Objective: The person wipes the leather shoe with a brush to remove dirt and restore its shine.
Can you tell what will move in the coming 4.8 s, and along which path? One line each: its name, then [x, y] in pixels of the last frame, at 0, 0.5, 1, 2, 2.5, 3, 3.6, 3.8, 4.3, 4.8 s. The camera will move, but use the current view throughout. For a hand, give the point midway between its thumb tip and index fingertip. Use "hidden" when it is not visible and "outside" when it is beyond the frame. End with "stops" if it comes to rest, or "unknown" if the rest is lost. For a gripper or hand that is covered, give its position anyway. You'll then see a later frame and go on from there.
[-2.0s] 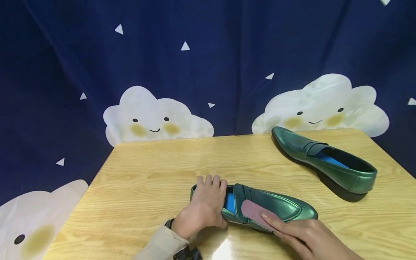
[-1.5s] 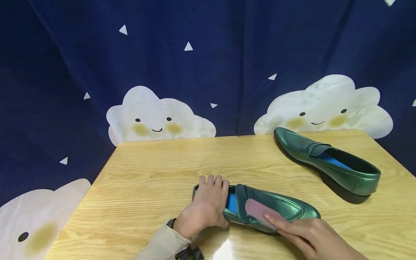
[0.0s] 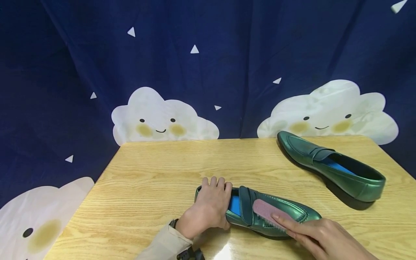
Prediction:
pink shoe brush: [274, 216] [275, 211] [272, 213] [264, 197] [258, 203] [257, 217] [259, 208] [260, 218] [260, 210] [259, 196]
right hand: [283, 227] [284, 224] [279, 224] [270, 208] [264, 213] [265, 224] [265, 215] [269, 223] [269, 216] [264, 205]

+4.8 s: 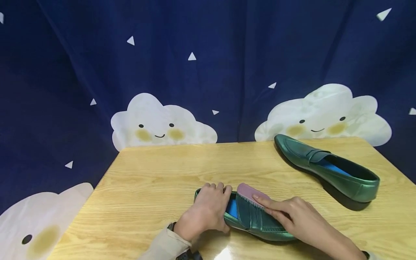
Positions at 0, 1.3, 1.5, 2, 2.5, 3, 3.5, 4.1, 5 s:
green leather loafer: [255, 214] [255, 215] [257, 207] [255, 218] [256, 213] [257, 194] [264, 191] [258, 215] [252, 225]
pink shoe brush: [257, 197] [257, 198] [252, 218] [256, 203] [260, 193] [259, 203] [263, 201] [255, 189] [232, 195]
left hand: [230, 211] [230, 211] [230, 211] [230, 211] [228, 210] [230, 200] [236, 193] [231, 201] [222, 208]
right hand: [262, 206] [262, 208] [261, 222] [264, 212] [265, 201] [268, 207] [273, 206] [263, 196] [235, 202]

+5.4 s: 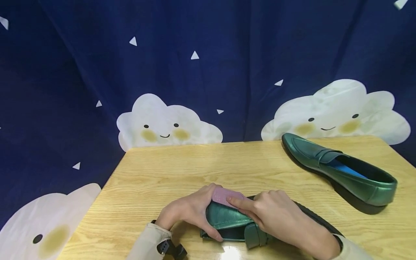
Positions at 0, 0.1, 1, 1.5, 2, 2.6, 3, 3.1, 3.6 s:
green leather loafer: [255, 229] [251, 231] [265, 207] [265, 207] [264, 205] [261, 204] [263, 207] [262, 206] [267, 207]
pink shoe brush: [233, 199] [232, 203] [231, 225] [229, 226] [231, 219] [233, 216] [233, 226] [233, 223] [240, 207]
right hand: [236, 206] [235, 210] [236, 229] [233, 229] [237, 225] [239, 223] [243, 233] [243, 226] [251, 225]

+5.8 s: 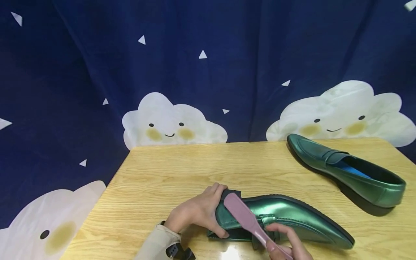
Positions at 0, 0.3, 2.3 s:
right hand: [269, 233] [267, 234] [264, 249]

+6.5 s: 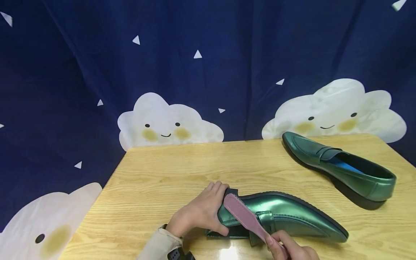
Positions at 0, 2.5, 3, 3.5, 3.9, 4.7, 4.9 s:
pink shoe brush: [248, 220] [257, 212] [259, 210] [262, 209] [264, 207] [243, 227] [249, 221]

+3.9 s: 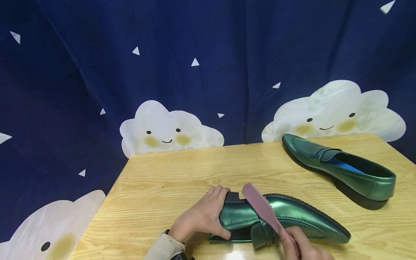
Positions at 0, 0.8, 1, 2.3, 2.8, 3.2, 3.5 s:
pink shoe brush: [265, 209] [245, 229] [251, 223] [263, 212] [273, 208] [260, 216] [250, 223]
right hand: [285, 231] [266, 246] [273, 240] [286, 230] [292, 227] unknown

